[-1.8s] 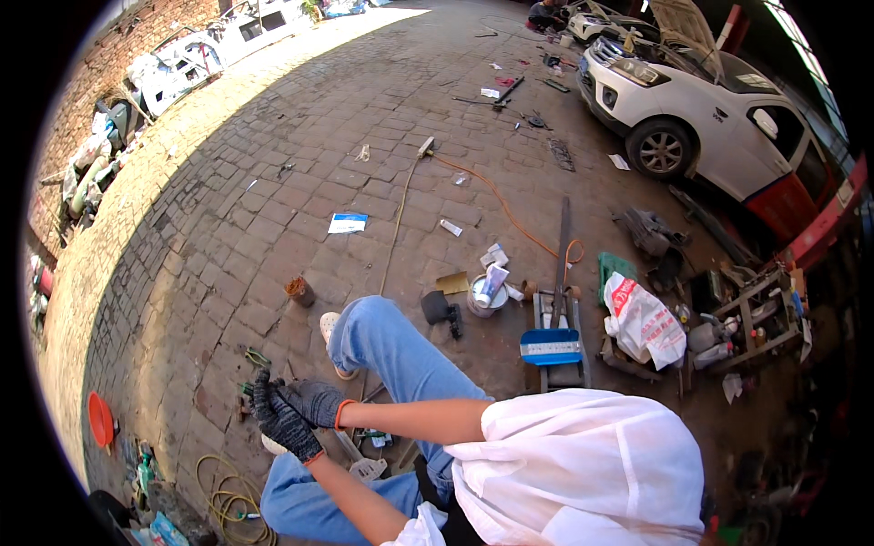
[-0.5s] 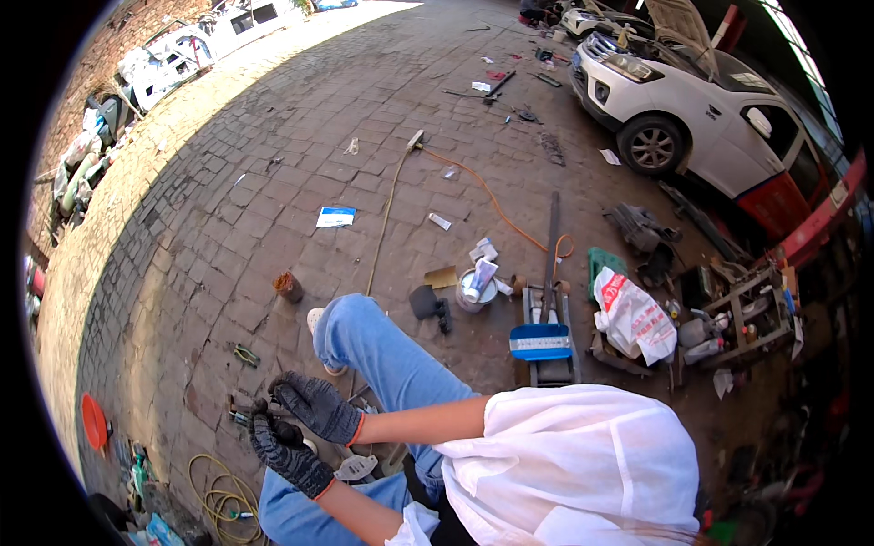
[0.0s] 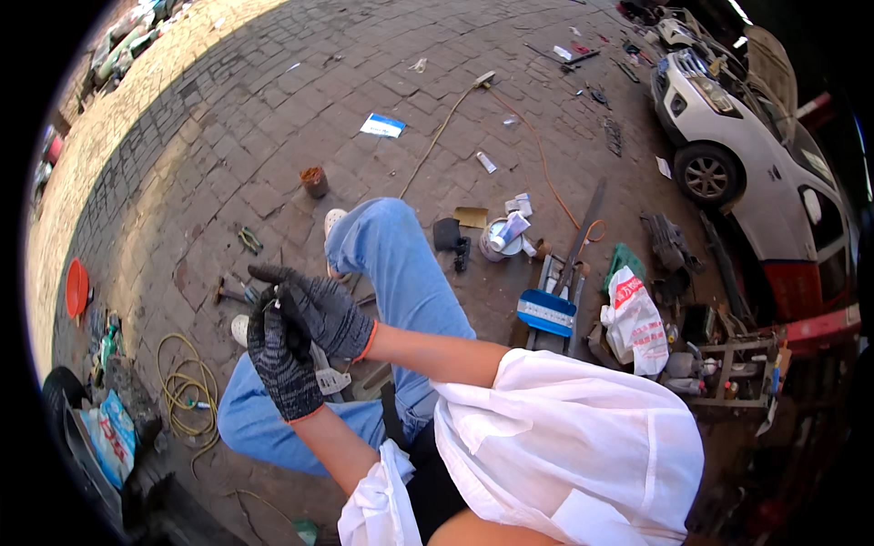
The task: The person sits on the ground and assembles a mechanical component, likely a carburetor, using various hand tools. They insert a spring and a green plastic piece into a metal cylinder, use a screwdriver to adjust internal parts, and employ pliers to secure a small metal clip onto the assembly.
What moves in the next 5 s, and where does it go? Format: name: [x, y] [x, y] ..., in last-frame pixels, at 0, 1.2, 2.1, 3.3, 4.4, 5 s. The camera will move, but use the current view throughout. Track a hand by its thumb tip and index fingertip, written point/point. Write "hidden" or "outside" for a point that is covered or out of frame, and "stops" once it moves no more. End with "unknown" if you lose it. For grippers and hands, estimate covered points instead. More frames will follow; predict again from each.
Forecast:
pliers with green and yellow handles: [249, 239] [249, 239] [249, 239] hidden [249, 244] [265, 300]
green ribbed motor rotor with shaft: [251, 292] [240, 301] [246, 309] [268, 357] [191, 328] [184, 308]
small black brush holder with copper contacts: [277, 300] [266, 300] [284, 313] [296, 353] [193, 331] [197, 315]
left hand: [270, 309]/[276, 293] [268, 313]/[265, 293] [290, 323]/[281, 303] [295, 364]/[304, 361] [183, 335]/[199, 329] [189, 321]/[197, 308]
right hand: [283, 290]/[262, 266] [280, 303]/[283, 285] [296, 305]/[282, 292] [305, 356]/[293, 336] [242, 256]/[246, 239] [258, 325]/[262, 313]

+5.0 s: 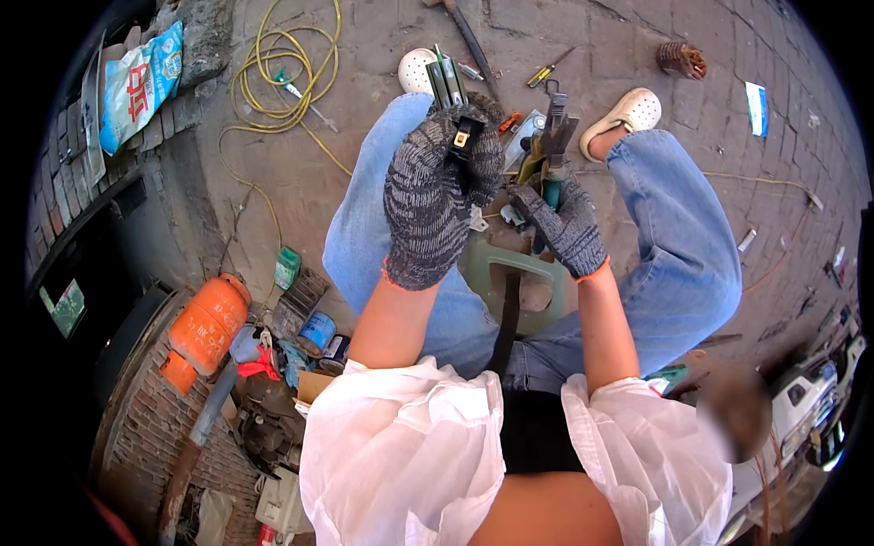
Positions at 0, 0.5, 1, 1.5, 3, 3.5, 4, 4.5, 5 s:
pliers with green and yellow handles: [549, 147] [537, 402] [576, 398] [786, 218] [748, 160] [662, 116] [656, 238] [683, 398] [594, 444]
green ribbed motor rotor with shaft: [445, 83] [472, 301] [434, 302] [507, 138] [558, 55] [612, 92] [625, 273] [613, 463] [581, 482]
small black brush holder with copper contacts: [464, 135] [520, 308] hidden hidden hidden hidden hidden [622, 461] [599, 473]
left hand: [435, 125]/[474, 116] [505, 344]/[517, 314] [449, 320]/[476, 313] [544, 150]/[539, 147] [586, 77]/[575, 70] [627, 153]/[630, 118] [618, 309]/[634, 272] [607, 471]/[638, 450] [584, 487]/[616, 458]
right hand: [519, 197]/[531, 164] [525, 449]/[524, 421] [555, 447]/[551, 430] [782, 257]/[770, 213] [725, 195]/[713, 182] [666, 159]/[673, 152] [640, 321]/[646, 290] [614, 468]/[632, 447] [570, 489]/[577, 460]

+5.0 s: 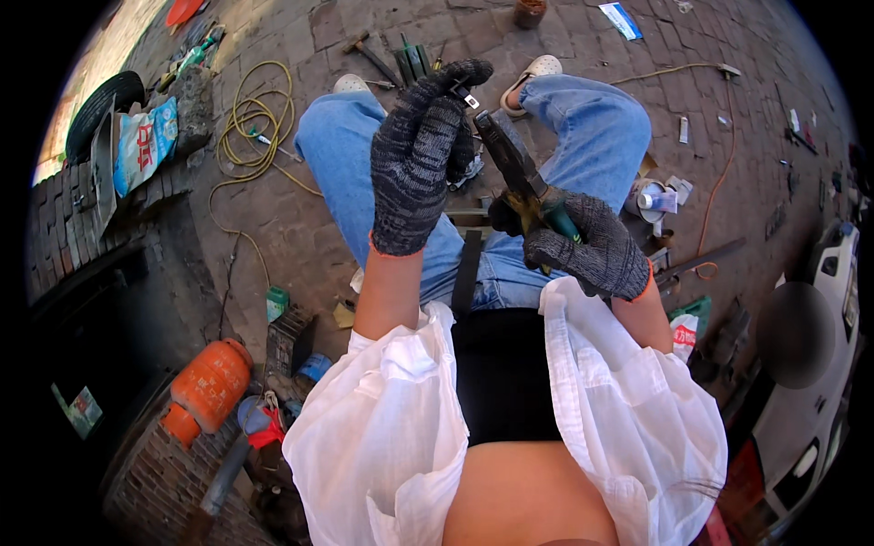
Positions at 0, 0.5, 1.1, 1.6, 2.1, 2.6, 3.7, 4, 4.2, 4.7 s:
pliers with green and yellow handles: [529, 188] [533, 190] [528, 186] [524, 183] [530, 192] [527, 205] [525, 220] [524, 237] [526, 244] [543, 219]
green ribbed motor rotor with shaft: [412, 64] [434, 71] [446, 76] [466, 99] [472, 120] [446, 100] [391, 101] [414, 96] [434, 92] [417, 114]
small black brush holder with copper contacts: [464, 94] [484, 106] [482, 103] [475, 125] hidden hidden [465, 146] [440, 154] [425, 159] [391, 172]
left hand: [453, 104]/[467, 74] [470, 124]/[485, 96] [478, 137]/[475, 101] [466, 111]/[478, 132] [467, 153]/[479, 119] [455, 150]/[466, 130] [430, 135]/[444, 106] [439, 153]/[452, 115] [430, 153]/[436, 98] [384, 145]/[425, 149]
right hand: [534, 247]/[523, 217] [534, 237]/[525, 220] [521, 221]/[516, 220] [524, 217]/[527, 201] [541, 216]/[539, 199] [535, 245]/[534, 231] [544, 255]/[510, 237] [538, 276]/[515, 255] [544, 285]/[524, 256] [548, 255]/[543, 227]

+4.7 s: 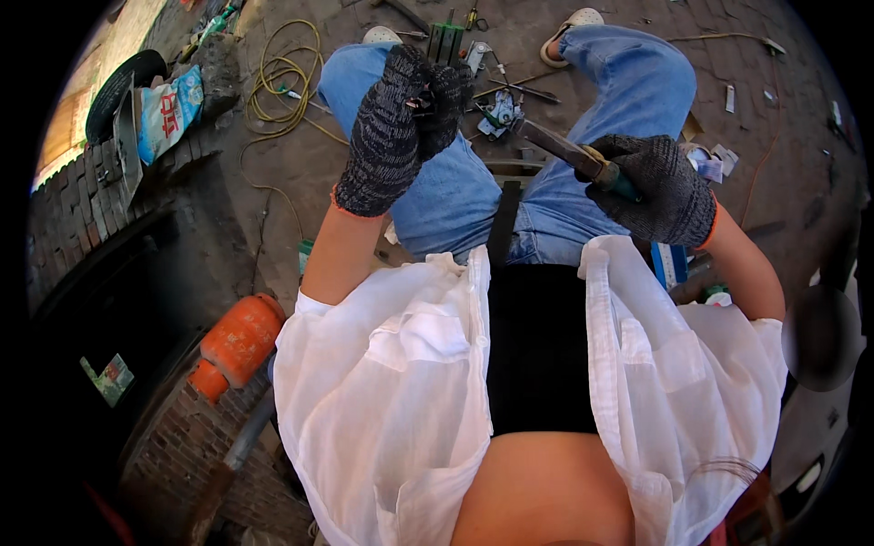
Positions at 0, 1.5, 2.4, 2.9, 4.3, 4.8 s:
pliers with green and yellow handles: [587, 162] [572, 125] [561, 126] [550, 139] [556, 164] [590, 103]
green ribbed motor rotor with shaft: [445, 44] hidden [460, 18] [452, 23] [413, 28] [422, 13]
left hand: [409, 75]/[455, 80] [471, 25]/[508, 33] [471, 34]/[502, 40] [484, 55]/[493, 40] [431, 49]/[465, 51] [419, 27]/[473, 39]
right hand: [592, 202]/[587, 171] [589, 160]/[581, 171] [589, 153]/[576, 171] [579, 173]/[569, 191] [550, 221]/[534, 161] [594, 149]/[565, 125]

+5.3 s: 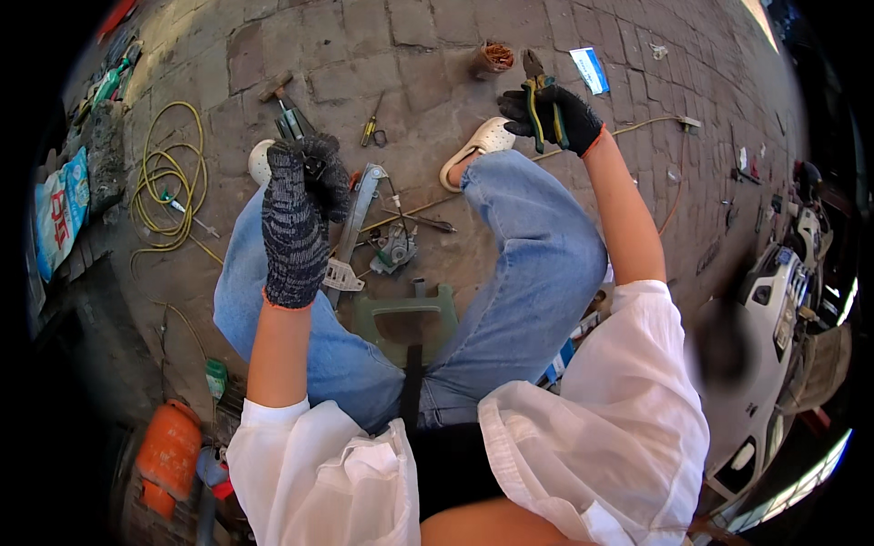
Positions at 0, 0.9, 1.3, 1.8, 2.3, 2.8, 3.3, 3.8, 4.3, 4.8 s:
pliers with green and yellow handles: [538, 90] [522, 81] [502, 100] [407, 232] [400, 229] [410, 178] [416, 151] [411, 125] [388, 133] [425, 101]
green ribbed motor rotor with shaft: [291, 126] [280, 169] [296, 133] [292, 129] [307, 135] [299, 130] [336, 130] [347, 127] [293, 119] [260, 112]
small black brush holder with copper contacts: hidden [276, 208] [325, 176] [322, 177] [320, 177] [341, 149] [351, 152] [360, 155] [347, 160] hidden
left hand: [279, 151]/[322, 151] [243, 185]/[298, 178] [286, 154]/[330, 147] [308, 161]/[327, 150] [284, 150]/[333, 161] [338, 163]/[336, 132] [330, 155]/[343, 130] [338, 151]/[352, 122] [311, 142]/[314, 114] [277, 141]/[276, 113]
right hand: [546, 93]/[515, 94] [519, 80]/[503, 83] [497, 127]/[487, 121] [416, 265]/[406, 243] [399, 255]/[411, 237] [405, 204]/[409, 199] [402, 174]/[407, 176] [387, 149]/[388, 161] [361, 174]/[366, 172] [399, 132]/[400, 131]

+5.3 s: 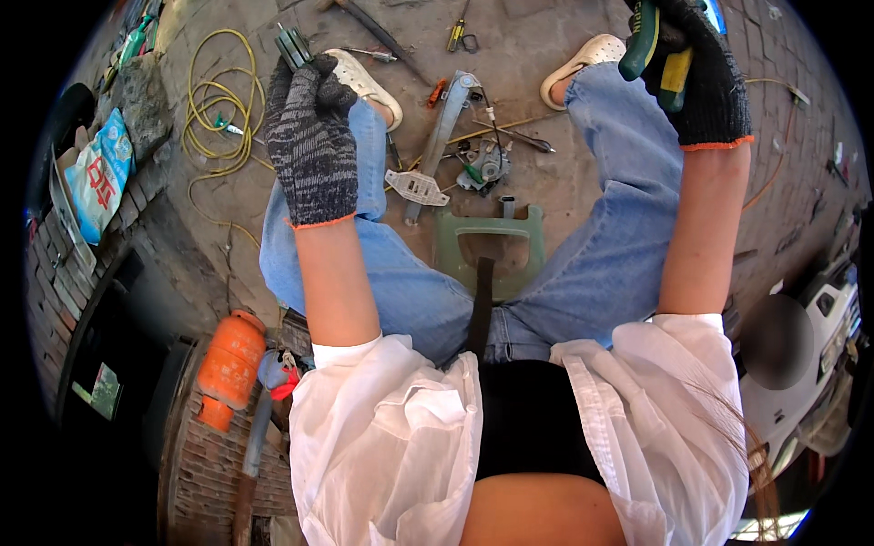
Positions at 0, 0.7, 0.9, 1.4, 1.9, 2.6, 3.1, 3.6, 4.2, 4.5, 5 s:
pliers with green and yellow handles: [660, 34] outside outside outside [535, 66] [528, 66] [528, 66] [528, 66] [528, 66] [528, 66] hidden
green ribbed motor rotor with shaft: [294, 49] [431, 92] hidden hidden hidden [451, 106] [458, 116] [452, 106] [433, 74] [435, 54] [445, 4]
small black brush holder with copper contacts: hidden hidden hidden hidden hidden hidden hidden hidden hidden [505, 41] [523, 13]
left hand: [313, 71]/[319, 56] [435, 103]/[429, 95] [444, 102]/[437, 94] [447, 96]/[437, 89] [463, 118]/[446, 122] [465, 108]/[449, 112] [469, 121]/[454, 117] [465, 107]/[453, 116] [448, 77]/[435, 79] [445, 63]/[430, 60] [518, 19]/outside
right hand: outside [352, 7]/[366, 21] [283, 12]/[310, 29] [451, 14]/[460, 18] [525, 83]/[539, 81] [480, 97]/[487, 94] [500, 103]/[503, 111] [491, 117]/[495, 113] [517, 90]/[516, 93] [515, 42]/[510, 40] [539, 20]/[543, 14]

